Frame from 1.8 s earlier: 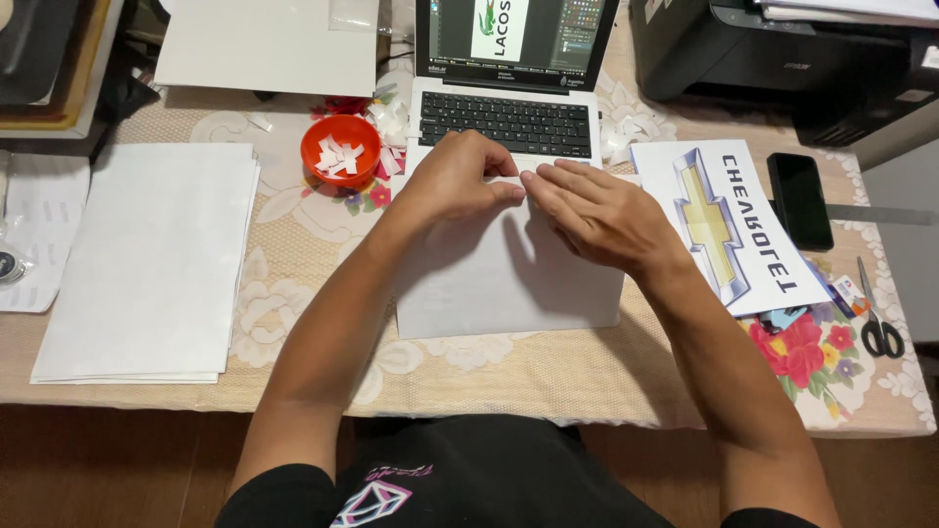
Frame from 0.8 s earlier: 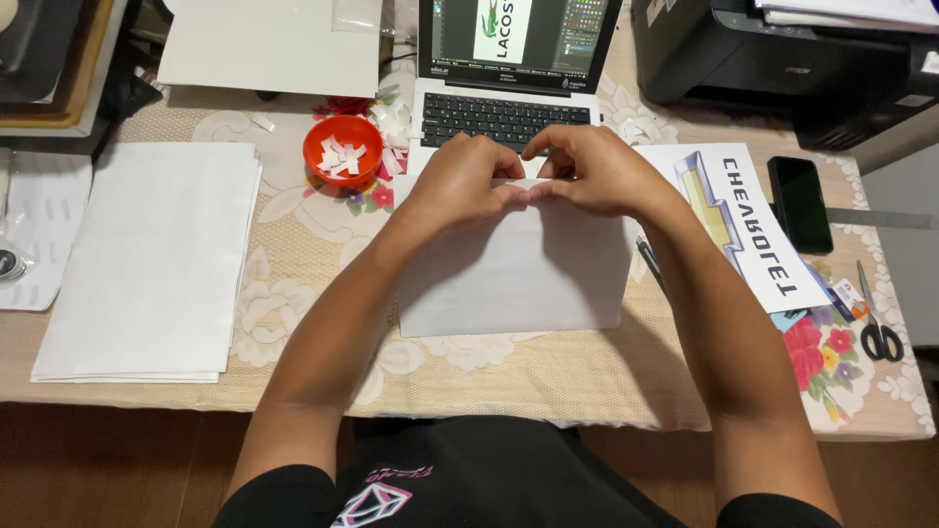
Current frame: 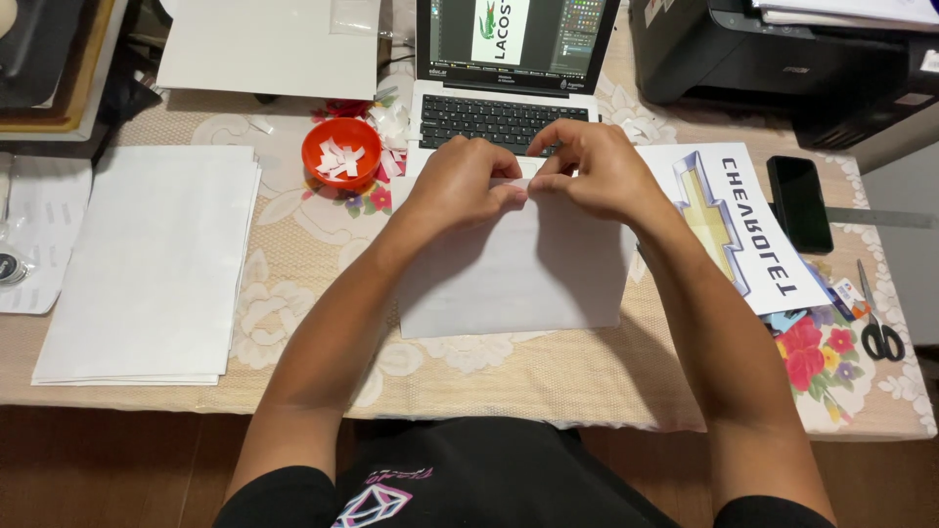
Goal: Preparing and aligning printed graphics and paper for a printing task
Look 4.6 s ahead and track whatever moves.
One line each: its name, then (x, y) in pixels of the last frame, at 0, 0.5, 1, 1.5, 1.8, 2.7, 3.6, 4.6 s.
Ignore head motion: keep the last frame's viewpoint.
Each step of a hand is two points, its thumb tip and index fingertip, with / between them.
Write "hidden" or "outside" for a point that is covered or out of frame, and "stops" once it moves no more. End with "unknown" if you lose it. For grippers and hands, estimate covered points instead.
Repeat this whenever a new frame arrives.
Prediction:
left hand: (520, 197)/(518, 185) (517, 197)/(515, 185) (480, 188)/(471, 176) (385, 113)/(385, 107) (332, 152)/(341, 138) (363, 123)/(363, 116) (532, 179)/(536, 173) (525, 188)/(537, 188)
right hand: (534, 188)/(530, 158) (592, 150)/(607, 120) (588, 211)/(600, 190) (579, 217)/(594, 197) (582, 216)/(599, 197) (593, 203)/(605, 192) (551, 181)/(543, 186) (549, 181)/(545, 180)

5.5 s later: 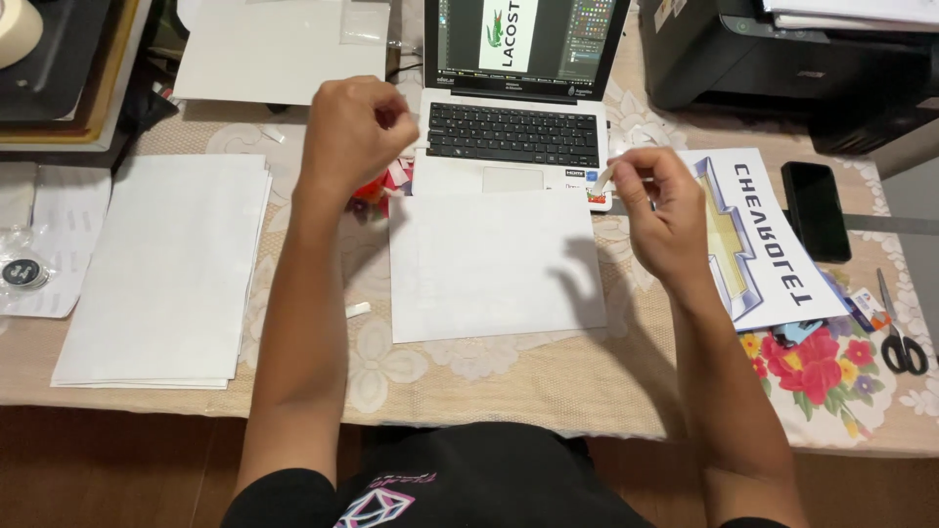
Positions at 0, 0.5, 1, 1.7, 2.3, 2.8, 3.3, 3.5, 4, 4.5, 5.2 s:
small white tape strip: (603, 179) (586, 217) (612, 230) (601, 181) (597, 192) (597, 198) (597, 200) hidden hidden hidden hidden
left hand: (401, 116)/(407, 123) (363, 115)/(382, 117) (522, 221)/(517, 173) (545, 221)/(546, 198) (542, 216)/(543, 193) (550, 209)/(542, 193) (550, 209)/(543, 194) (548, 209)/(544, 194) (551, 210)/(545, 196) (531, 207)/(535, 183) (527, 194)/(531, 191)
right hand: (620, 167)/(615, 165) (591, 211)/(582, 228) (629, 209)/(607, 232) (596, 167)/(600, 156) (595, 180)/(596, 170) (601, 197)/(592, 193) (599, 195)/(594, 167) (593, 211)/(596, 170) (579, 204)/(606, 173) (592, 196)/(614, 167) (590, 187)/(621, 156)

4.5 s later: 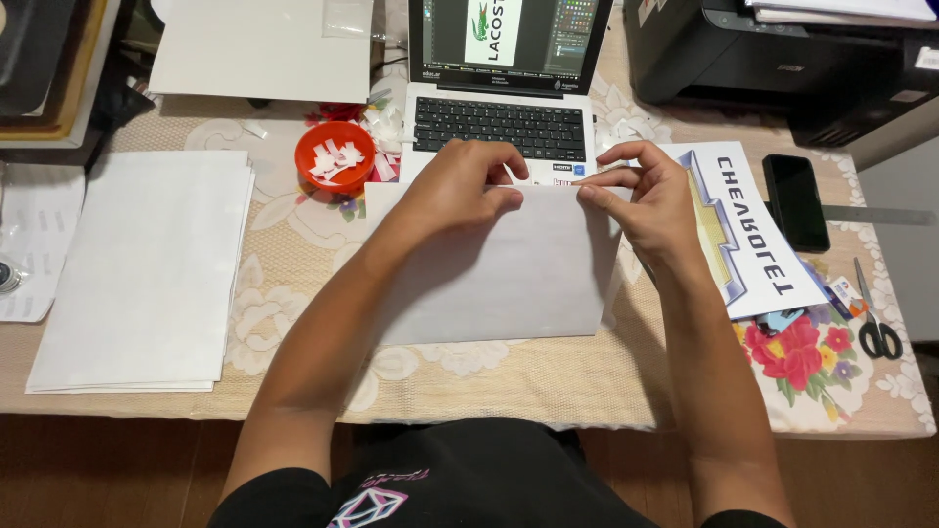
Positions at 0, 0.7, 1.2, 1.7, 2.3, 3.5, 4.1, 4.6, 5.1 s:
white paper sheet with backing panel: (491, 261) (487, 260) (482, 232) (478, 207) (480, 202) (461, 162) (85, 180) (120, 276) (131, 275)
left hand: (518, 202)/(522, 179) (514, 190)/(518, 186) (485, 160)/(487, 154) (453, 136)/(446, 137) (458, 132)/(450, 136) (368, 167)/(367, 146) outside (30, 302)/(12, 279) (33, 278)/(26, 260)
right hand: (579, 191)/(600, 162) (577, 182)/(606, 151) (576, 209)/(595, 163) (590, 214)/(587, 217) (596, 188)/(600, 210) (534, 227)/(548, 197) (501, 280)/(507, 241) (533, 254)/(540, 235) (546, 250)/(552, 233)

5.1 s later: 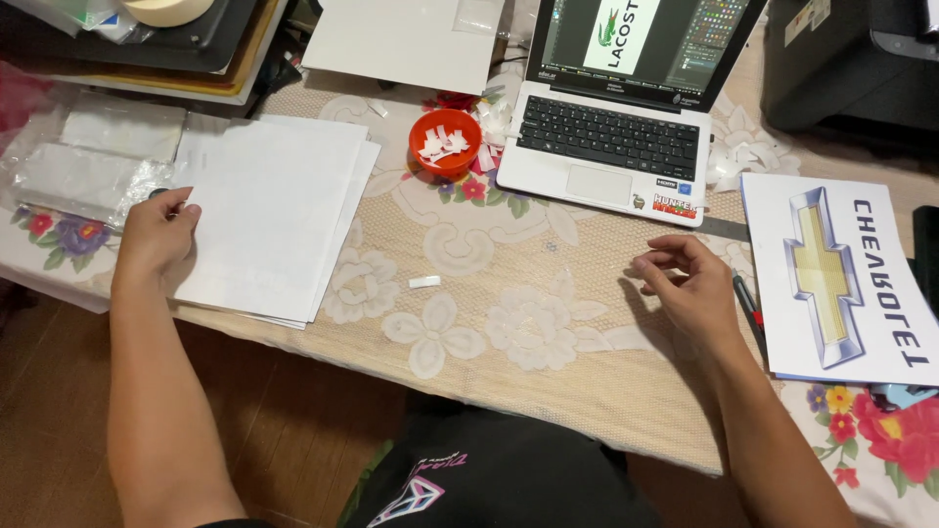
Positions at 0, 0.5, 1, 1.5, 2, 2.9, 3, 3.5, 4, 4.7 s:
white paper sheet with backing panel: (261, 219) (279, 217) (272, 211) (284, 214) stops
Chevrolet logo print: (845, 279) (845, 279) (845, 279) (845, 279) (841, 275) (841, 285) (840, 287) (854, 284) (891, 265) (907, 282)
blue NASA logo print: hidden hidden hidden hidden hidden hidden hidden hidden (785, 165) (822, 167)
left hand: (192, 207)/(189, 192) (225, 215)/(190, 192) (345, 224)/(324, 185) (344, 225)/(331, 211) (400, 214)/(395, 197) (449, 238)/(442, 226) (447, 233)/(445, 225) (466, 244)/(462, 231) (592, 299)/(596, 253) (517, 230)/(520, 167)
right hand: (637, 264)/(647, 249) (635, 267)/(643, 252) (632, 270)/(644, 255) (651, 268)/(664, 252) (817, 285)/(902, 265) (844, 301)/outside (852, 296)/outside outside outside outside

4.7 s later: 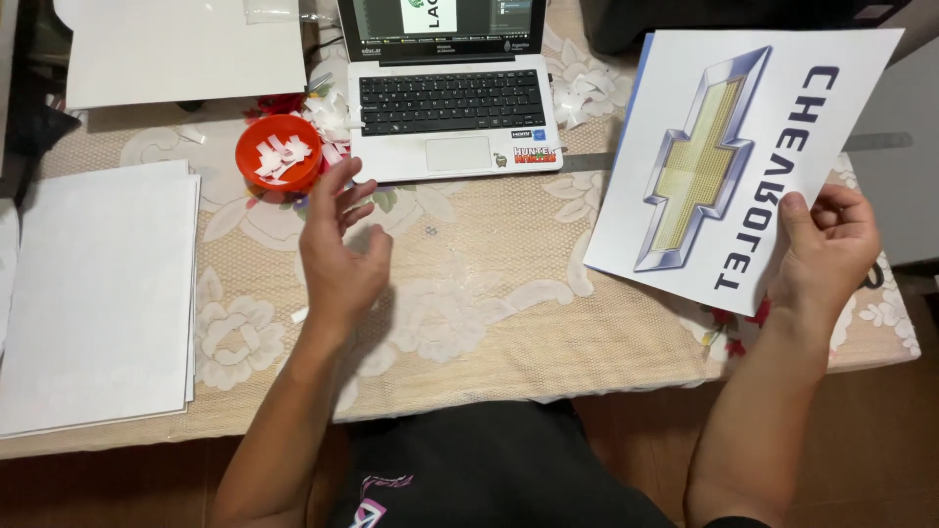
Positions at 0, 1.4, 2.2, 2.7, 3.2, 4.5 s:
Chevrolet logo print: (731, 167) (688, 146) (473, 279) (473, 276) (513, 231) (735, 213)
blue NASA logo print: (640, 81) (753, 261) (697, 203) (736, 174) (859, 125) (576, 215)
left hand: (372, 229)/(349, 163) (505, 275)/(496, 230) (387, 241)/(389, 242) (389, 249)/(376, 230) (415, 198)/(407, 187) (436, 201)/(409, 150)
right hand: (789, 194)/(820, 187) (722, 224)/(723, 224) (715, 251)/(783, 233) (808, 228)/(822, 227) outside (659, 168)/(639, 147)

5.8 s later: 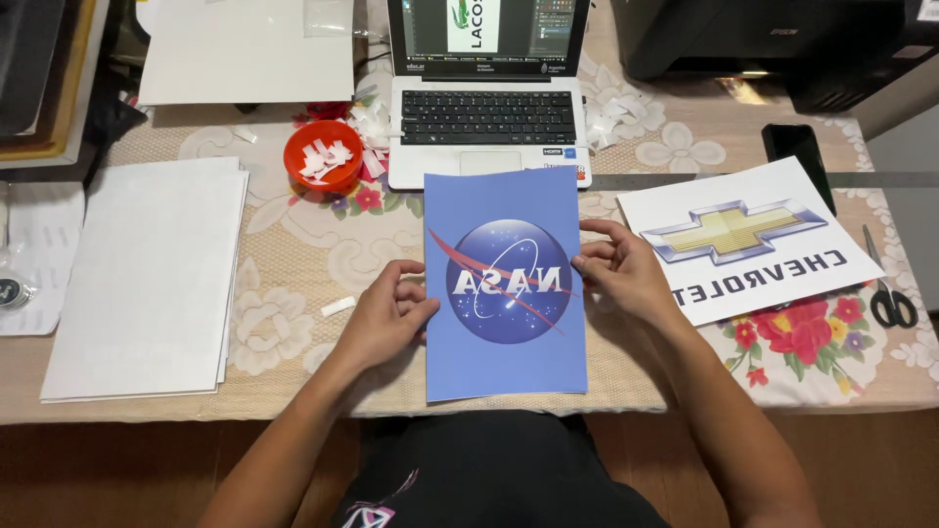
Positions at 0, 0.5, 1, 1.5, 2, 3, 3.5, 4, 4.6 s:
blank glossy white panel: (248, 47) (248, 47) (248, 47) (248, 47) (253, 46) (243, 20) (472, 260) (502, 290) (511, 295)
left hand: (435, 303)/(424, 274) (383, 268)/(370, 228) (280, 113)/(268, 104) (295, 97)/(300, 102) (282, 107)/(288, 111) (76, 35)/(58, 39) (379, 198)/(365, 167) (442, 260)/(415, 223) (452, 260)/(431, 223)
right hand: (577, 265)/(580, 226) (583, 263)/(589, 231) (582, 259)/(584, 240) (581, 257)/(580, 243) (581, 258)/(578, 244) (578, 254)/(580, 236) (563, 282)/(563, 250) (573, 301)/(575, 282) (568, 424)/(556, 338)

